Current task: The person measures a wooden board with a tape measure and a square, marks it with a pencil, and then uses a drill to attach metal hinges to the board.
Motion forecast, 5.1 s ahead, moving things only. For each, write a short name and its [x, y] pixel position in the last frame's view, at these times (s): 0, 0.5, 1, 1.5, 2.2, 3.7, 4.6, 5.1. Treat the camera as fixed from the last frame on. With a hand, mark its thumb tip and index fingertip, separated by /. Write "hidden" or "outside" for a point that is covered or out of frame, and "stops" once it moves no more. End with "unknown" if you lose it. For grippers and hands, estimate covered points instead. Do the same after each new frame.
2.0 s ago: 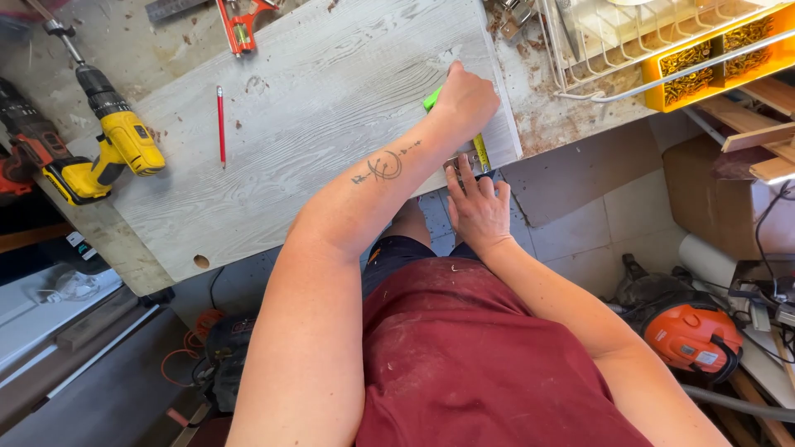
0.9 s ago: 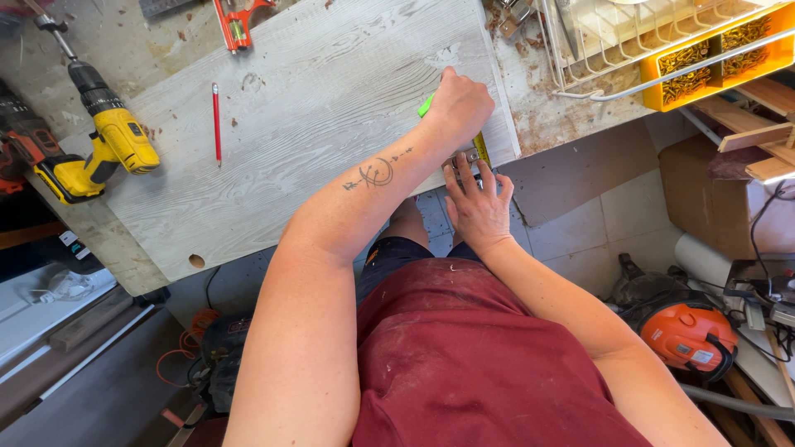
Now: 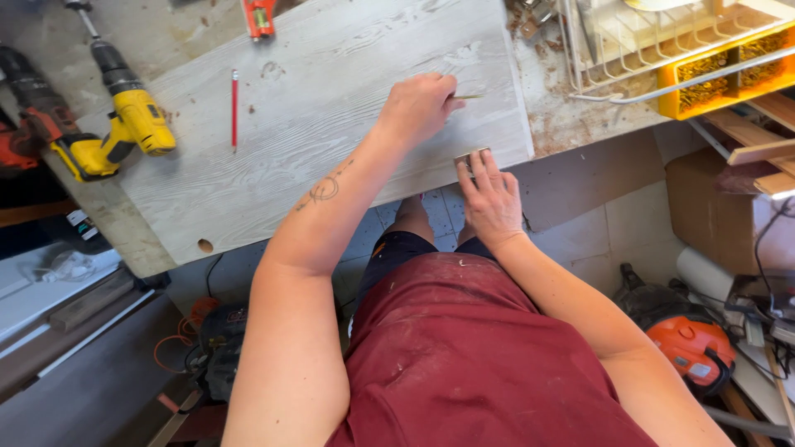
green tape measure: [412, 119] [381, 136] stops
red pencil: [235, 112] [235, 112] [231, 94] [422, 169] [448, 170] [477, 162] [358, 185] [329, 222]
metal cabinet hinge: [472, 158] [467, 164] [469, 160] [469, 161] [476, 161] [489, 168] [467, 165] [417, 208]
left hand: [460, 101]/[441, 101] [347, 95]/[328, 87] [242, 128]/[239, 134] [450, 173]/[450, 172] [457, 169]/[457, 170] [485, 162]/[483, 164] [374, 167]/[378, 167] [359, 217]/[353, 208]
right hand: [476, 188]/[460, 163] [463, 187]/[455, 170] [462, 197]/[462, 167] [471, 191]/[464, 168] [475, 192]/[465, 169] [478, 193]/[470, 183] [472, 189]/[470, 167] [422, 222]/[419, 208]

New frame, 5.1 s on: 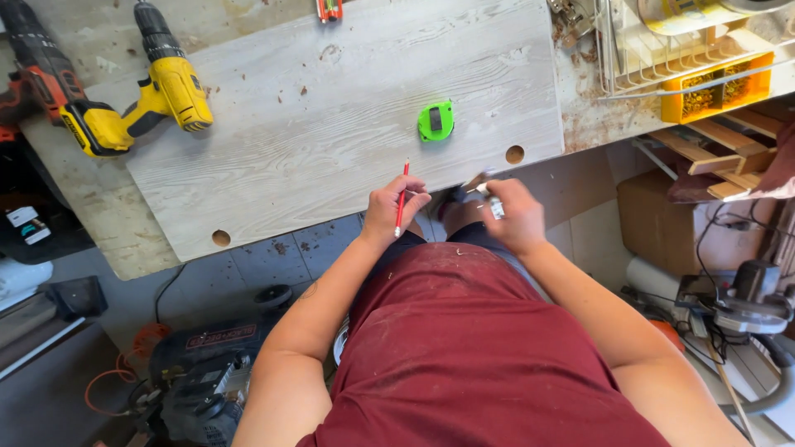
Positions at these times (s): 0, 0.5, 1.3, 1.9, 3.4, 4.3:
red pencil: [401, 199] [329, 253] [190, 245] [194, 239] [204, 206] hidden
metal cabinet hinge: [482, 189] [363, 242] [217, 247] [224, 241] [229, 242] hidden
orange combination square: [329, 9] hidden hidden hidden hidden outside
left hand: [428, 196]/[422, 187] [346, 240]/[343, 237] [197, 240]/[189, 245] [201, 235]/[187, 240] [199, 210]/[180, 215] [360, 28]/outside
right hand: [485, 202]/[486, 187] [369, 256]/[374, 238] [229, 257]/[233, 261] [239, 249]/[245, 253] [230, 250]/[235, 256] [223, 255]/[234, 257]

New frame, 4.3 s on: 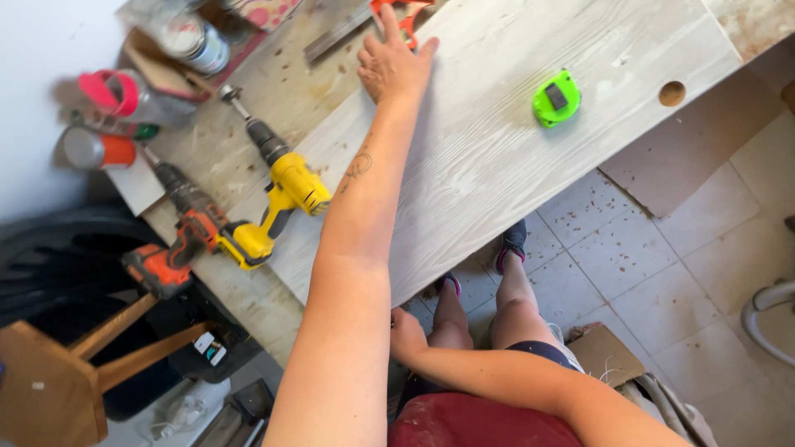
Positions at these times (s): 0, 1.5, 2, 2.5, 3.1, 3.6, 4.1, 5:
metal cabinet hinge: hidden [380, 315] [376, 314] [376, 312] [368, 318] [354, 328] [357, 323] [368, 334]
orange combination square: [395, 12] [321, 366] [335, 334] [317, 347] [328, 351] [331, 348] [329, 351] [323, 354]
left hand: [436, 39]/[383, 8] [314, 363]/[337, 359] [332, 347]/[354, 340] [316, 343]/[290, 332] [324, 341]/[318, 325] [324, 331]/[320, 319] [323, 334]/[319, 321] [315, 332]/[318, 327]
right hand: [376, 323]/[385, 323] [381, 324]/[396, 323] [376, 322]/[394, 318] [378, 323]/[393, 321] [369, 334]/[378, 326] [359, 340]/[348, 323] [368, 337]/[350, 323] [357, 307]/[350, 315]

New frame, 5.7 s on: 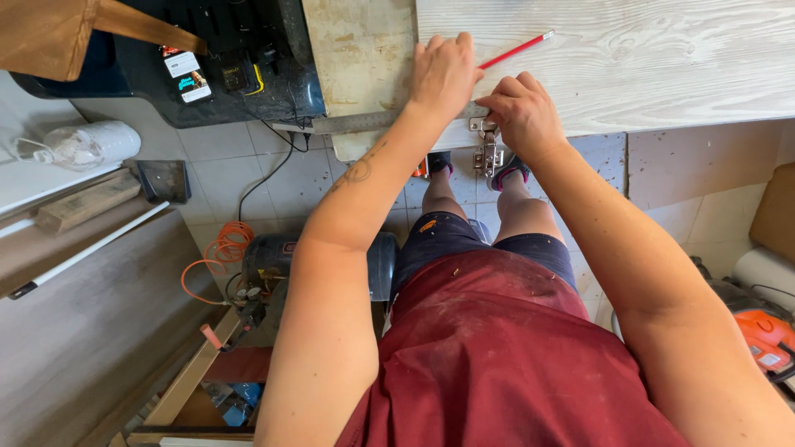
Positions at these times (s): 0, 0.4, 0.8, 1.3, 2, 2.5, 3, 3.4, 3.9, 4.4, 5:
red pencil: [512, 52] [485, 43] [464, 123] [479, 136] [511, 140] [512, 141] [433, 115] [412, 114] [492, 41] outside outside
metal cabinet hinge: [487, 144] [487, 144] [484, 148] [481, 150] [489, 159] [488, 160] [484, 149] [487, 151] [490, 146] hidden hidden
orange combination square: [379, 129] [408, 146] [393, 137] [393, 135] [403, 137] [404, 136] [429, 142] [421, 141] [511, 109] [707, 0] outside
left hand: [482, 73]/[463, 54] [445, 81]/[446, 78] [470, 139]/[465, 136] [475, 136]/[475, 138] [512, 133]/[514, 134] [515, 133]/[511, 137] [448, 116]/[439, 106] [428, 126]/[420, 106] [516, 38]/[515, 34] outside outside
right hand: [495, 108]/[478, 103] [495, 110]/[476, 102] [483, 118]/[473, 105] [487, 120]/[472, 111] [487, 110]/[472, 114] [484, 109]/[472, 110] [481, 121]/[475, 105] [483, 122]/[491, 136] [474, 174]/[487, 133] [513, 150]/[517, 132] [517, 166]/[517, 146]

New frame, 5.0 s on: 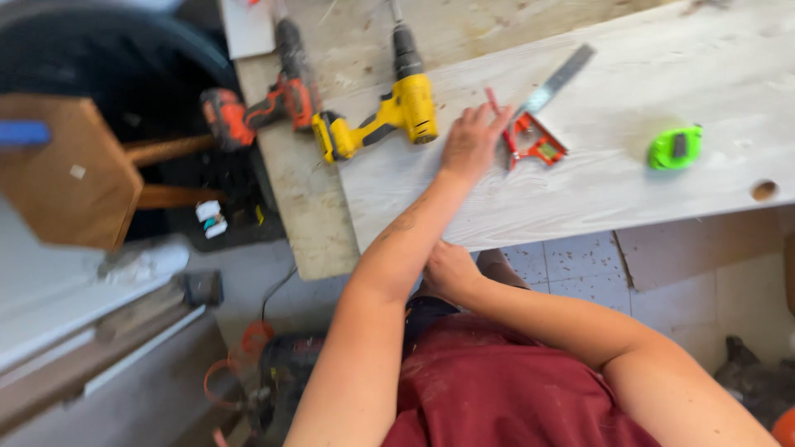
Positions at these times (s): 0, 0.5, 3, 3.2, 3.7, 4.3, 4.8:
red pencil: [502, 120] [398, 164] stops
orange combination square: [533, 139] [512, 139] stops
orange and black cordless drill: [276, 102] [267, 102] hidden hidden [315, 222] [292, 292] [262, 329]
left hand: [490, 134]/[511, 110] [290, 133]/[279, 103] unknown
right hand: [427, 272]/[423, 257] [513, 205]/[509, 188] outside outside unknown

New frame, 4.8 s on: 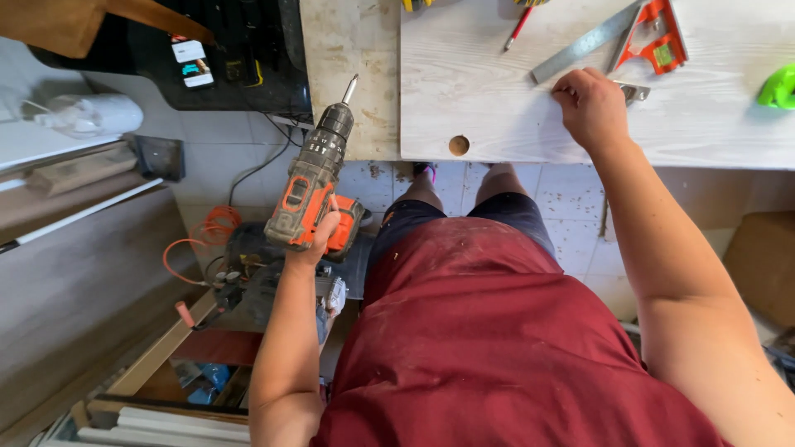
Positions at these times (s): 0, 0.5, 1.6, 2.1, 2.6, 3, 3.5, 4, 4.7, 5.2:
metal cabinet hinge: [635, 93] [635, 93] [475, 151] [462, 158] [463, 159] [455, 160] stops
orange and black cordless drill: [311, 199] [328, 144] [350, 131] stops
left hand: [365, 206]/[363, 186] [356, 139]/[354, 132] [476, 203]/[461, 182] [450, 175]/[454, 183] [453, 176]/[458, 181] [451, 177]/[450, 179] [445, 146]/[449, 135] [445, 146]/[453, 138] [447, 149]/[451, 139] [443, 142]/[446, 142]
right hand: [562, 94]/[559, 93] [565, 92]/[566, 88] [463, 172]/[490, 167] [552, 106]/[562, 99] [509, 130]/[508, 130] [461, 161]/[464, 162] [462, 158]/[465, 160] [481, 157]/[484, 161] [455, 142]/[452, 143] [450, 142]/[450, 141]

